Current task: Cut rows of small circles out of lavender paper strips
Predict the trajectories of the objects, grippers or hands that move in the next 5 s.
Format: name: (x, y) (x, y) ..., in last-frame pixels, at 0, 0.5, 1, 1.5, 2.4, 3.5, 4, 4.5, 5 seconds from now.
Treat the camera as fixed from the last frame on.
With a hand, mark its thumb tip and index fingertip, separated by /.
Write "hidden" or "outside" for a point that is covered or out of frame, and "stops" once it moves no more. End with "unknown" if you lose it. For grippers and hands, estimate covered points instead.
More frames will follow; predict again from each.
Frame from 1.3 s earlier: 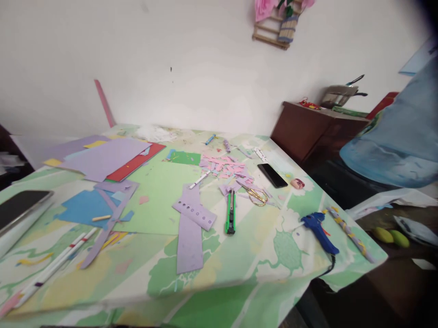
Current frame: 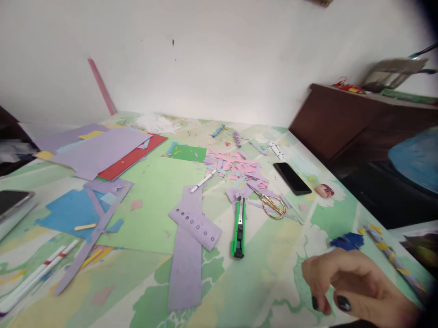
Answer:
lavender paper strip with circles: (195, 225) (195, 225) (195, 225) (196, 222) (206, 209) (218, 211) (218, 208) stops
green utility knife: (239, 228) (239, 228) (238, 213) (279, 205) (259, 209) (243, 190) (247, 194) stops

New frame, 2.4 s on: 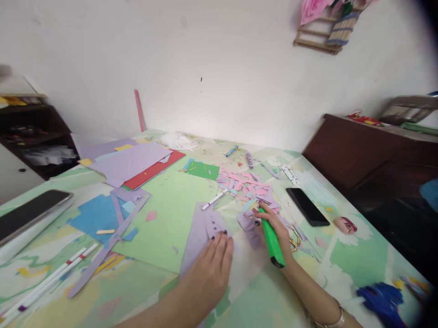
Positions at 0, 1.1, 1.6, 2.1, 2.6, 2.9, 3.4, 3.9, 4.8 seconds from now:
lavender paper strip with circles: (216, 230) (227, 233) (227, 230) stops
green utility knife: (270, 237) (255, 215) (260, 222) (261, 222) (260, 223) (261, 226) (262, 226) (264, 219) (261, 224)
left hand: (219, 261)/(230, 241) (241, 269)/(241, 250) (232, 266)/(235, 246) (231, 261)/(236, 244) (232, 256)/(235, 246) (232, 257)/(236, 244) (232, 260)/(234, 245) (232, 255)/(236, 244) (231, 250)/(235, 240)
right hand: (259, 223)/(255, 217) (230, 219)/(230, 212) (235, 224)/(226, 216) (233, 228)/(228, 224) (230, 227)/(226, 225) (232, 230)/(226, 227) (232, 230)/(227, 227) (235, 226)/(229, 220) (231, 228)/(229, 225)

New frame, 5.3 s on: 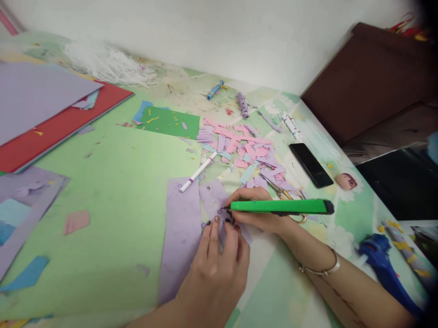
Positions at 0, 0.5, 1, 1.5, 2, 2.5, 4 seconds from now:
left hand: (235, 249)/(239, 231) (237, 252)/(240, 234) (235, 251)/(238, 234) (256, 282)/(248, 296) (207, 187)/(213, 179) (206, 190)/(216, 179) (206, 202)/(214, 191)
right hand: (232, 213)/(227, 210) (231, 214)/(226, 210) (232, 214)/(228, 211) (231, 213)/(232, 213) (230, 213)/(232, 213) (233, 215)/(232, 214) (234, 221)/(232, 219)

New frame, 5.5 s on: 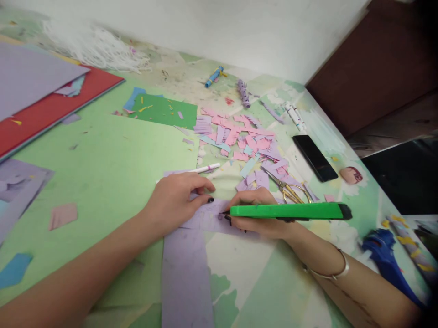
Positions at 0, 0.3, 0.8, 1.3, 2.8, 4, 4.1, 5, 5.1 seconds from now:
left hand: (205, 195)/(213, 192) (205, 195)/(211, 193) (205, 196)/(211, 195) (207, 200)/(205, 203) (212, 209)/(201, 209) (212, 210)/(201, 209) (211, 211)/(200, 212) (214, 209)/(206, 212) (213, 209)/(206, 212)

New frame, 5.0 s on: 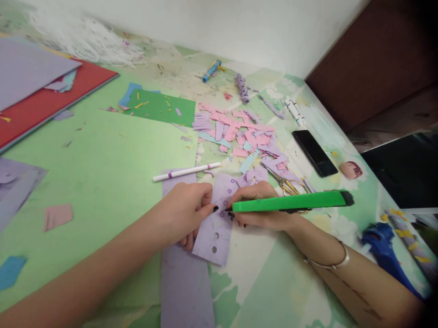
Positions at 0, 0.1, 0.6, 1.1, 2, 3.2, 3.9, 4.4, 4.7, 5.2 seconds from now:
lavender paper strip with circles: (219, 220) (219, 219) (223, 218) (224, 218) (223, 215) (222, 217) (226, 216) stops
green utility knife: (290, 202) (291, 202) (289, 200) (291, 200) (291, 199) (300, 218) (299, 212) (295, 202) (296, 202) (299, 201)
white marker with purple bands: (186, 171) (186, 171) (186, 171) (186, 171) (186, 171) (186, 171) (185, 165) stops
left hand: (214, 206)/(206, 209) (213, 206)/(206, 209) (216, 213)/(210, 217) (215, 214)/(210, 219) (221, 225)/(219, 223) (213, 218)/(222, 194) (207, 191)/(191, 197) (212, 189)/(196, 185) (216, 196)/(210, 186) (217, 196)/(212, 189)

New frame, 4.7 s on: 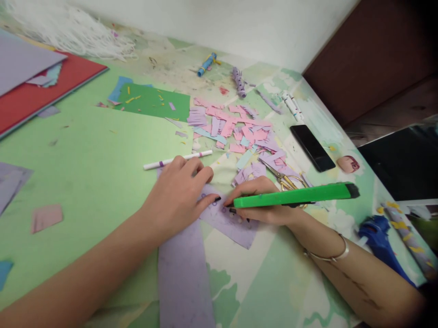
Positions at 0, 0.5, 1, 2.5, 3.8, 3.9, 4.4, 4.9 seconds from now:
lavender paper strip with circles: (224, 213) (225, 213) (225, 214) (220, 211) (220, 217) (218, 217) (221, 212) (204, 195)
green utility knife: (294, 197) (298, 196) (299, 200) (314, 222) (306, 209) (301, 203) (301, 200) (295, 223)
left hand: (213, 193)/(207, 183) (214, 193)/(209, 186) (216, 201)/(203, 196) (208, 187)/(207, 194) (213, 204)/(213, 208) (214, 205)/(215, 206) (223, 210)/(213, 202) (206, 187)/(199, 186)
right hand: (237, 211)/(227, 208) (239, 209)/(228, 209) (239, 210)/(234, 211) (238, 211)/(231, 212) (240, 208)/(235, 211) (240, 210)/(236, 213) (256, 174)/(251, 162) (264, 177)/(248, 173)

